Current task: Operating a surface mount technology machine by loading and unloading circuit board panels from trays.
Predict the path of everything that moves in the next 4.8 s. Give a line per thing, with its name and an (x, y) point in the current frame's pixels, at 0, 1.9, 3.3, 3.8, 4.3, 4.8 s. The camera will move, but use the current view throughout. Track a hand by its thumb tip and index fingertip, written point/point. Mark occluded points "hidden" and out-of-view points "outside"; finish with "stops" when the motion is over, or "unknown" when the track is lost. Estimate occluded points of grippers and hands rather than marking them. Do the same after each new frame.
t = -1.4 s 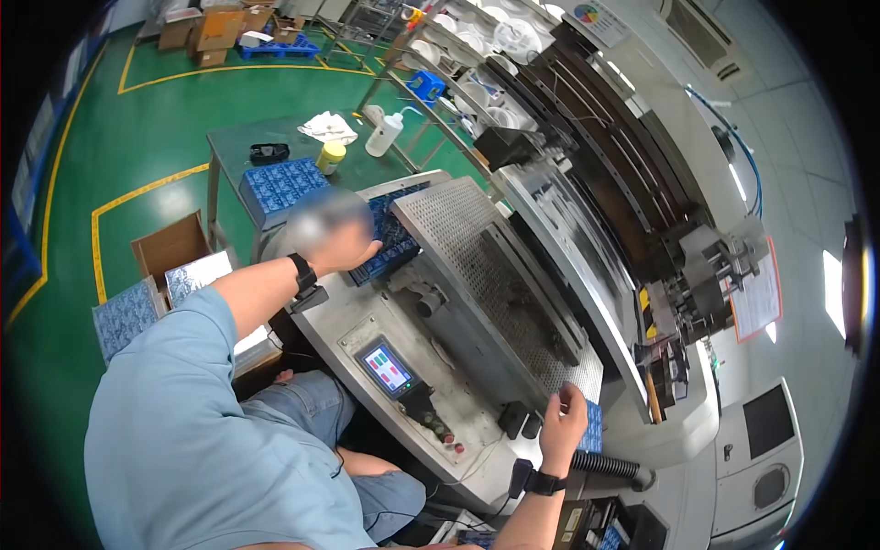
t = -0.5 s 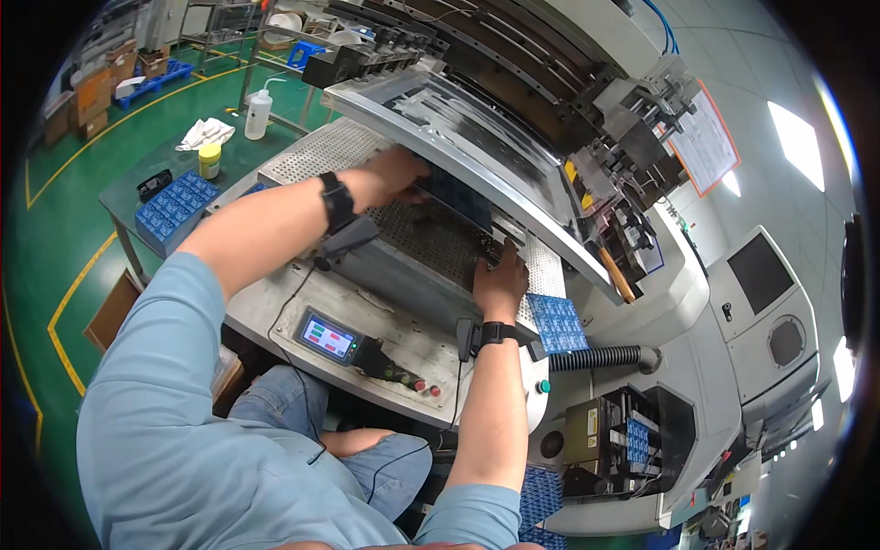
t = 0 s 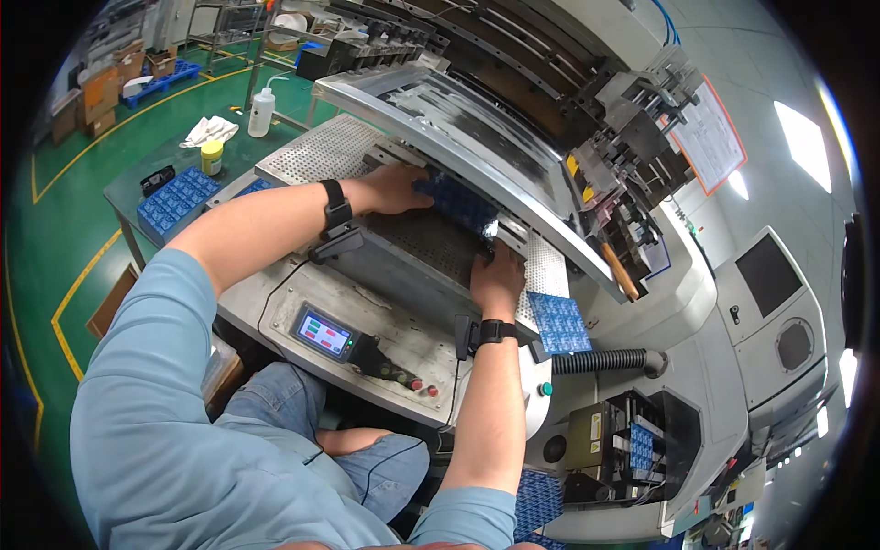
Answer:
blue circuit board panel: (560, 323) (560, 323) (567, 343) (570, 355) (616, 516) (545, 538)
left hand: (430, 200)/(427, 175) (432, 233)/(443, 183) (286, 222)/(279, 183) (287, 226)/(279, 185) (258, 197)/(268, 181) (250, 192)/(263, 189)
right hand: (481, 256)/(496, 241) (474, 270)/(489, 252) (567, 356)/(555, 352) (575, 376)/(569, 378) (604, 541)/(600, 542) (545, 549)/outside

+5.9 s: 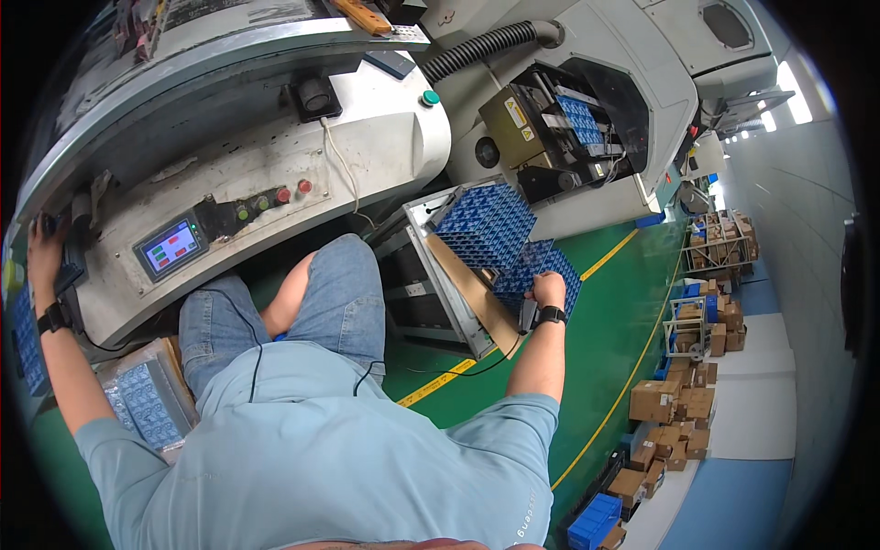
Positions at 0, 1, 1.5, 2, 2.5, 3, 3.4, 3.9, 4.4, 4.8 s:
blue circuit board panel: hidden hidden hidden hidden hidden hidden hidden (136, 32) (136, 32) (194, 10)
left hand: (51, 238)/(57, 219) (79, 212)/(53, 195) (82, 209)/(56, 193) (72, 181)/(60, 175) (72, 188)/(58, 184) (86, 231)/(57, 222) (69, 255)/(39, 250) (64, 281)/(86, 278) (70, 297)/(86, 292) (74, 275)/(89, 267)
right hand: (535, 275)/(534, 281) (330, 272)/(337, 272) (337, 264)/(343, 265) (338, 262)/(344, 263) (337, 259)/(343, 261) (335, 258)/(340, 260) (333, 258)/(338, 260) (279, 206)/(279, 196) (287, 0)/outside outside

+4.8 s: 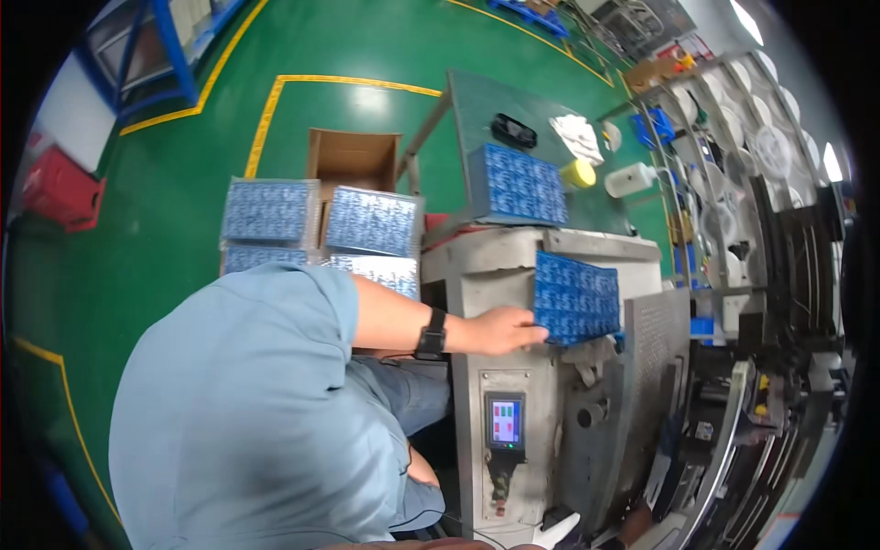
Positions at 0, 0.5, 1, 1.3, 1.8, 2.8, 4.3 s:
blue circuit board panel: (659, 483) (642, 524) outside stops
blue circuit board panel: (576, 298) (553, 240) (665, 305) (678, 429) (670, 452) (661, 450) (661, 450)
left hand: (544, 332)/(535, 340) (513, 243)/(512, 257) (615, 269)/(608, 287) (666, 398)/(648, 409) (675, 425)/(662, 419) (645, 440)/(655, 419) (641, 440)/(654, 419)
right hand: (634, 500)/(633, 502) outside outside outside (628, 496)/(644, 495) (629, 490)/(640, 487) (627, 487)/(639, 482)

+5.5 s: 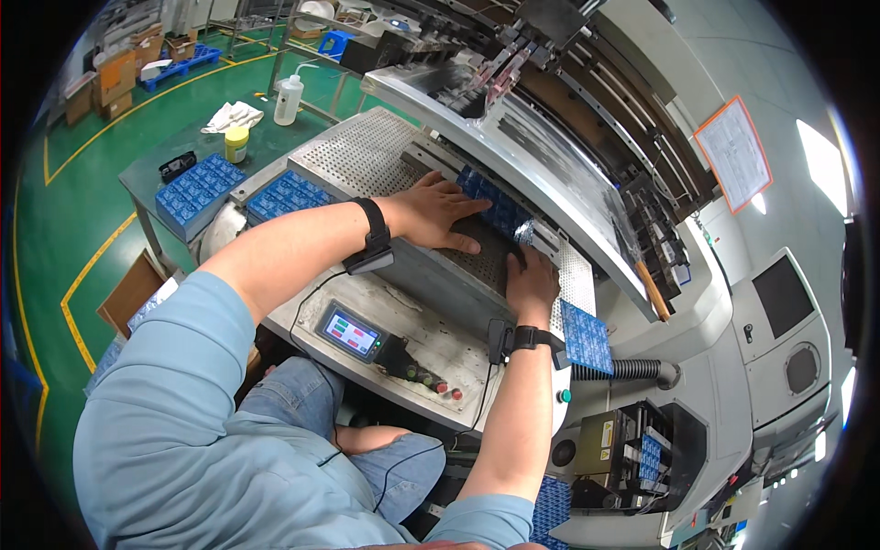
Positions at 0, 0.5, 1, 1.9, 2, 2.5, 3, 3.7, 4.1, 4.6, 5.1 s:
blue circuit board panel: (586, 338) (586, 338) (586, 338) (586, 338) (595, 357) (594, 369) (610, 515) (543, 542) (542, 544) stops
left hand: (474, 250)/(486, 199) (398, 241)/(399, 221) (321, 216)/(312, 182) (316, 217)/(309, 178) (317, 217)/(309, 176) (319, 216)/(309, 178) (291, 192)/(299, 171) (280, 185)/(299, 182) (287, 187)/(303, 181) (293, 187)/(300, 167) (304, 196)/(303, 168)
right hand: (512, 258)/(525, 245) (470, 360)/(475, 350) (552, 396)/(559, 396) (578, 374)/(568, 369) (580, 368)/(571, 364) (593, 389)/(586, 394) (596, 539)/(591, 541) (543, 549)/outside (539, 548)/outside outside outside

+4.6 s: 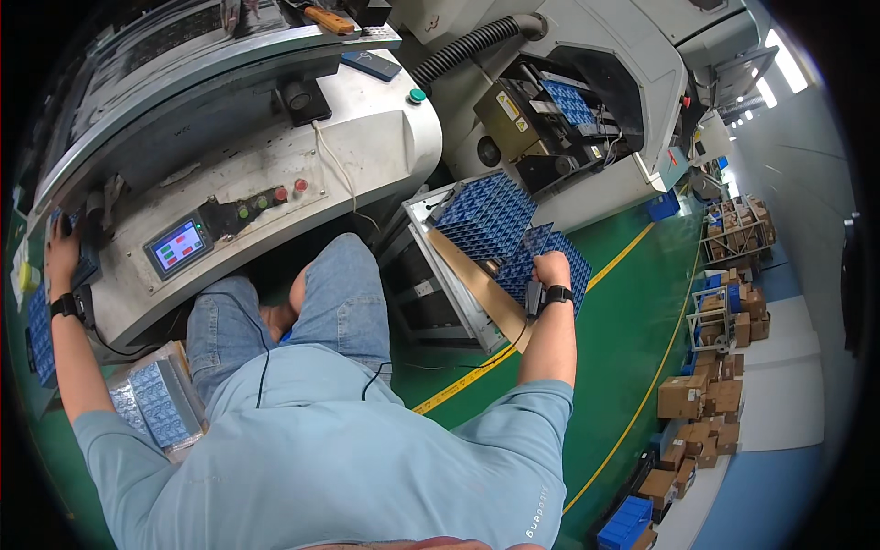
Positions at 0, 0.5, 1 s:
right hand: (538, 259)/(536, 270) (547, 262)/(551, 266) (467, 262)/(469, 261)

